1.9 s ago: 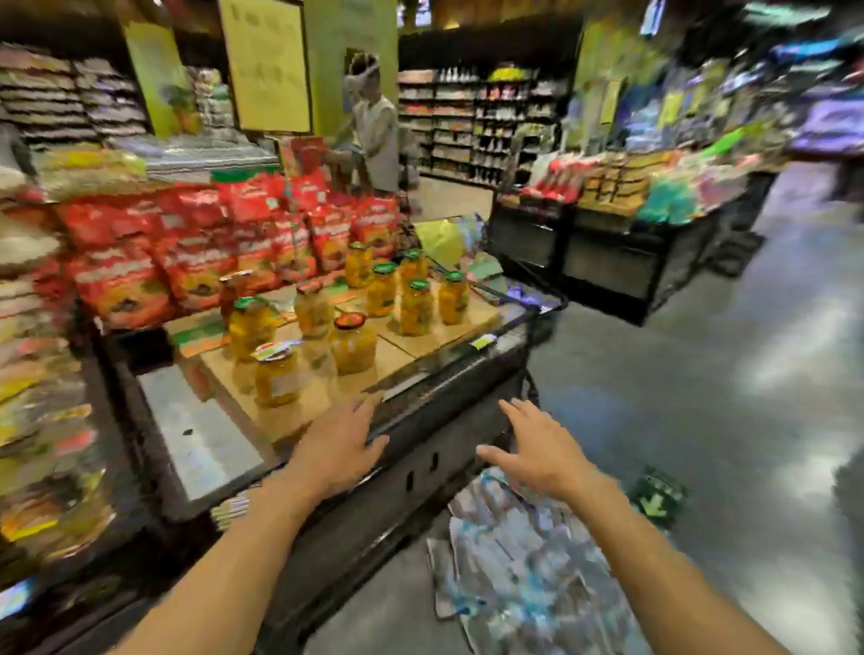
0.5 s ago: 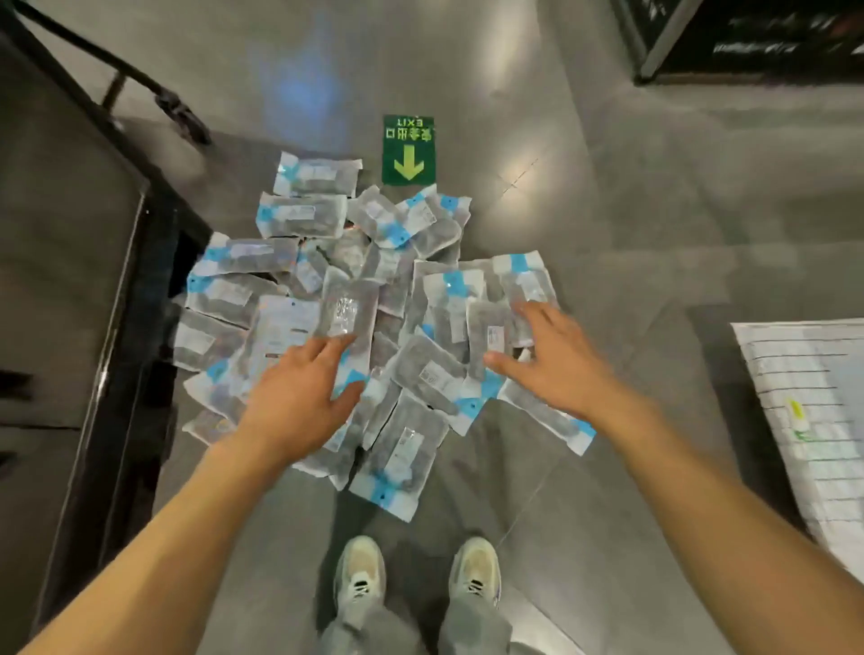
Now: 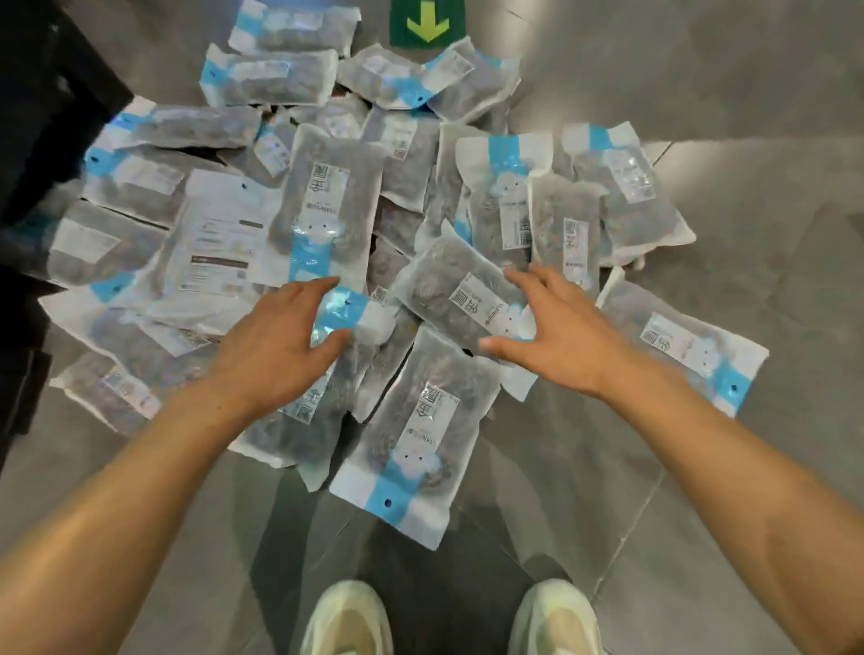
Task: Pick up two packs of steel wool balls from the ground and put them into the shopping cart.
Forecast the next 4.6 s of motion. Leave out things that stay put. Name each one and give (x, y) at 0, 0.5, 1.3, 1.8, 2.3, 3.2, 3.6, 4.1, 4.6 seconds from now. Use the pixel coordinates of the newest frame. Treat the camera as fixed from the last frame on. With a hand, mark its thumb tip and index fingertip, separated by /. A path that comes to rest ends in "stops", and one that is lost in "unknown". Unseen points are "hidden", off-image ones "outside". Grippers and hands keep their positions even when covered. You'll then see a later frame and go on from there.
white and blue steel wool pack: (416, 435) (416, 435) (409, 422) (411, 412) (452, 405) hidden hidden hidden hidden
left hand: (350, 330)/(330, 282) (330, 349)/(308, 306) (285, 391)/(256, 351) (331, 378)/(281, 344) (352, 393)/(331, 373) unknown
right hand: (475, 340)/(506, 264) (466, 370)/(494, 305) (417, 412)/(426, 415) (416, 400)/(418, 384) (451, 390)/(453, 380) unknown

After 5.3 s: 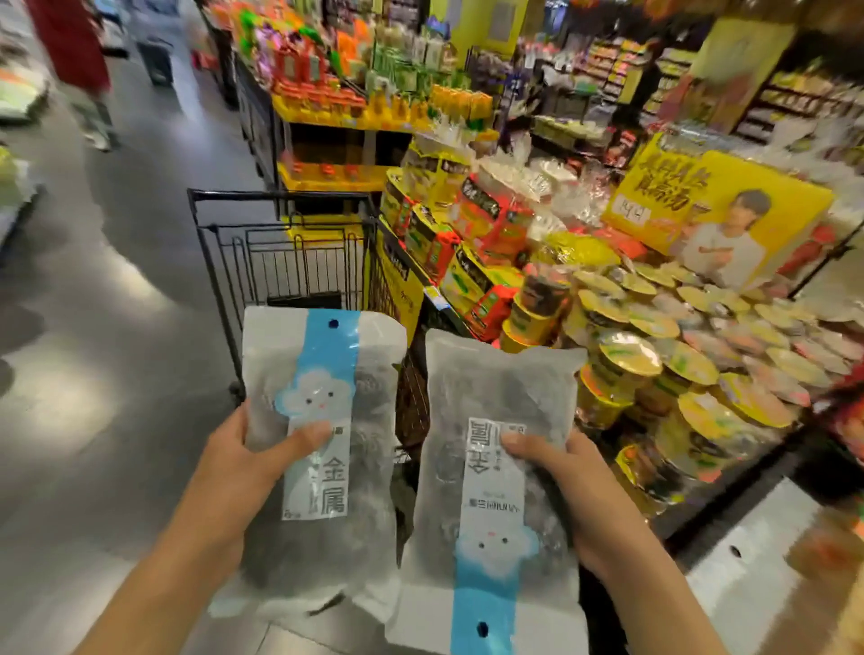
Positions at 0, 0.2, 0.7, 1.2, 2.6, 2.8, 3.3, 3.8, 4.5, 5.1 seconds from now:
white and blue steel wool pack: (494, 497) (431, 392) (379, 313) (359, 343) (350, 377) (350, 379) (350, 379) hidden hidden hidden
white and blue steel wool pack: (319, 462) (280, 371) (278, 303) (300, 335) (301, 377) (302, 379) (302, 379) hidden hidden hidden
left hand: (342, 436)/(314, 399) (290, 336)/(271, 323) (282, 276)/(268, 272) (303, 318)/(295, 314) (299, 360)/(280, 355) (309, 331)/(295, 321) (352, 278)/(346, 251) (570, 402)/(601, 350) unknown
right hand: (505, 441)/(499, 425) (431, 343)/(428, 335) (373, 276)/(369, 276) (348, 316)/(350, 318) (345, 356)/(356, 347) (340, 326)/(353, 327) (381, 276)/(407, 265) (598, 423)/(671, 411) unknown

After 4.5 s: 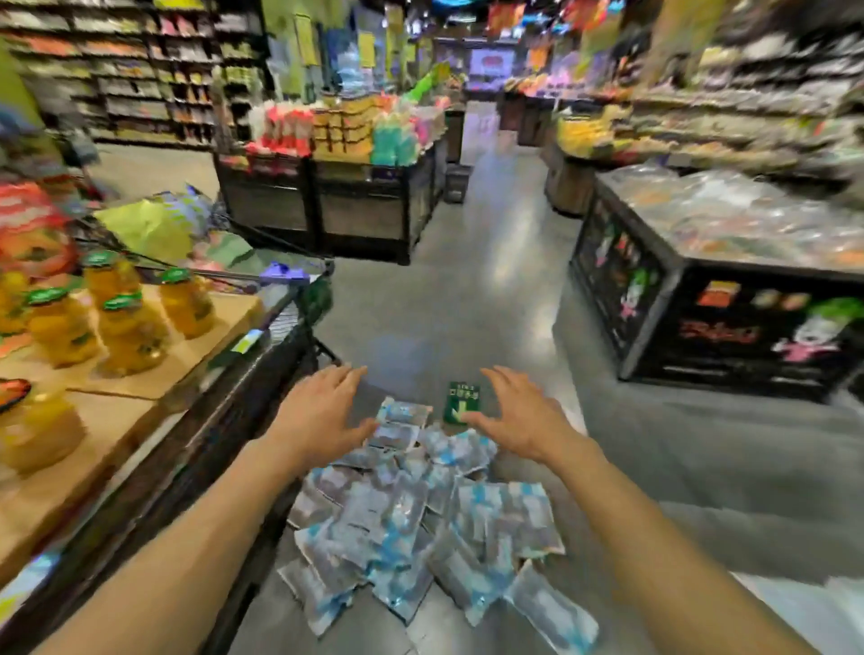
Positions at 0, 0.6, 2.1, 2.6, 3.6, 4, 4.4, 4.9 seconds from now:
white and blue steel wool pack: (551, 608) (551, 608) (551, 608) (545, 605) (547, 584) (545, 564) (562, 492) (580, 265)
white and blue steel wool pack: (499, 547) (499, 547) (499, 547) (499, 547) (507, 558) (507, 535) (515, 463) (495, 255)
left hand: (382, 423)/(360, 374) (457, 377)/(459, 346) (509, 521)/(505, 500) (502, 516)/(494, 498) (509, 550)/(504, 546) (508, 525)/(505, 515) (518, 459)/(507, 453) (496, 245)/(489, 238)
right hand: (462, 412)/(485, 364) (536, 384)/(568, 362) (541, 576)/(560, 555) (533, 602)/(551, 584) (551, 574)/(552, 574) (549, 555)/(550, 555) (564, 485)/(565, 487) (575, 260)/(580, 261)

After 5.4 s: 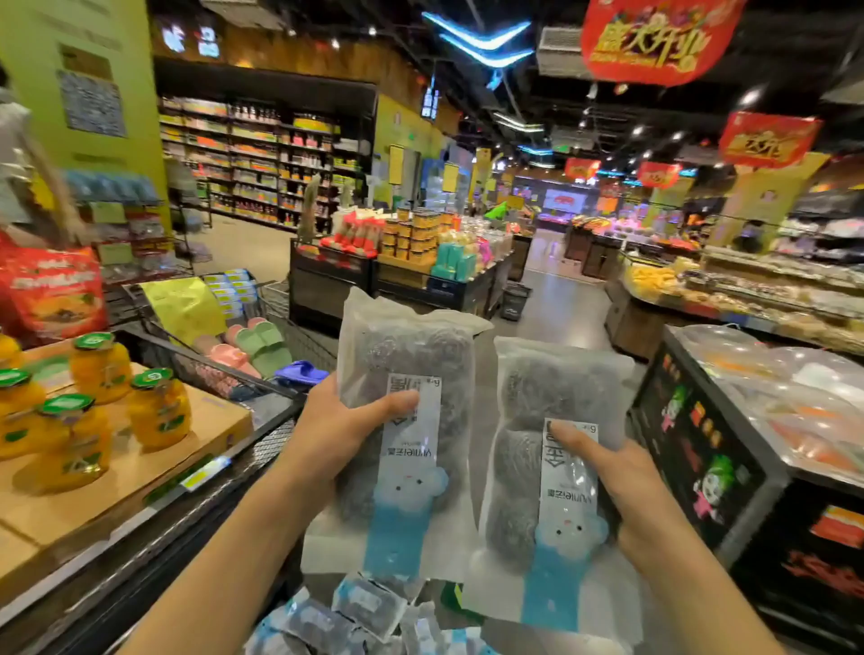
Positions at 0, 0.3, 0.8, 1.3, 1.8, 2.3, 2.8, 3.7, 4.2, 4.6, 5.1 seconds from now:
white and blue steel wool pack: (559, 486) (427, 506) outside hidden hidden hidden hidden hidden hidden hidden hidden
white and blue steel wool pack: (402, 439) (206, 554) hidden hidden hidden hidden hidden hidden hidden hidden hidden
left hand: (419, 402)/(403, 378) (209, 503)/(180, 466) unknown
right hand: (550, 432)/(550, 427) (405, 458)/(399, 454) unknown

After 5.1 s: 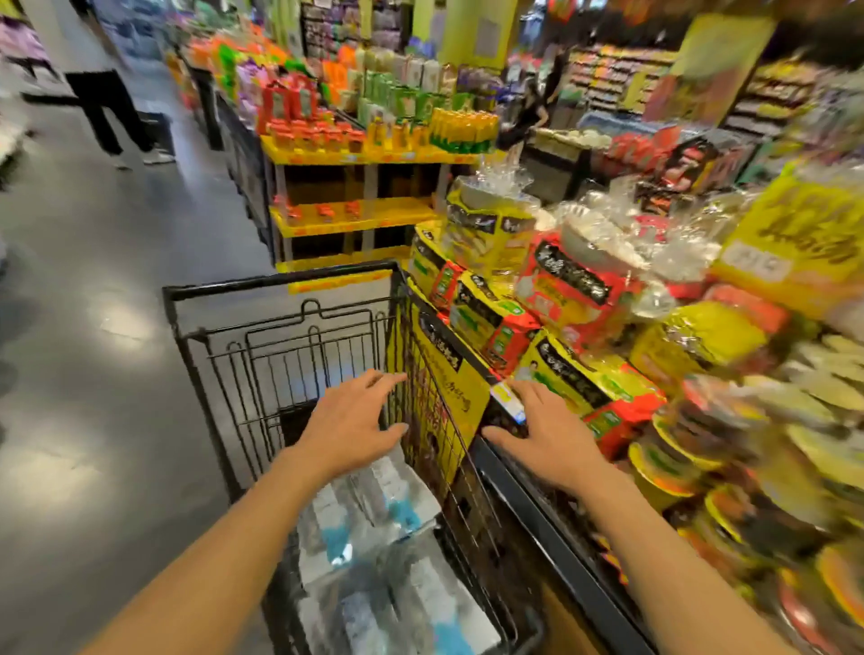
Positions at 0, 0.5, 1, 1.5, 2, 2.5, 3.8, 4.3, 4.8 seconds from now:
left hand: (411, 419)/(407, 368) outside unknown
right hand: (482, 424)/(507, 374) outside unknown

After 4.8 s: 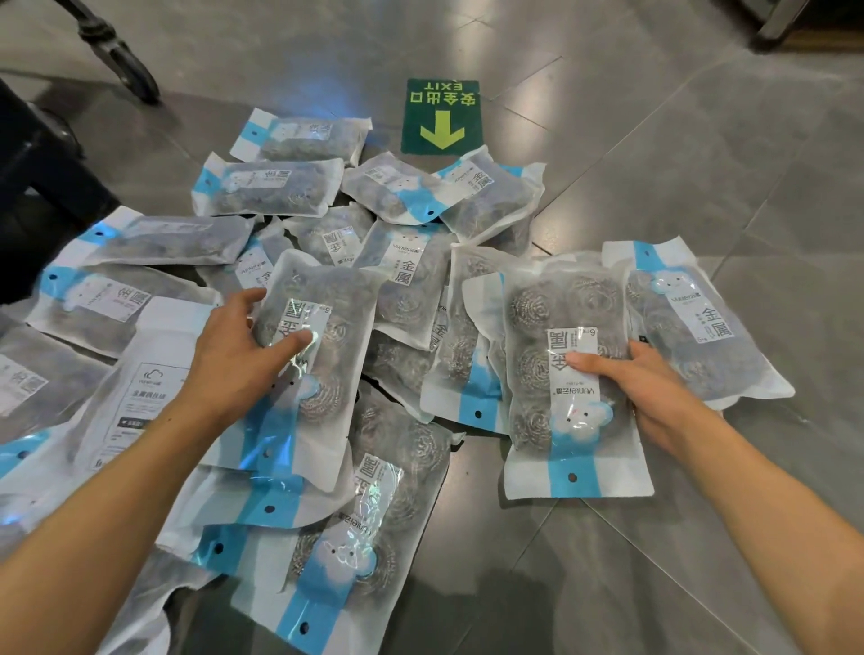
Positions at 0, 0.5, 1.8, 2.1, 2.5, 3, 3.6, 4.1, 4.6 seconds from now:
white and blue steel wool pack: (300, 367) (323, 379) hidden hidden hidden hidden hidden hidden hidden
left hand: (312, 335)/(268, 293) (338, 354)/(312, 334) unknown

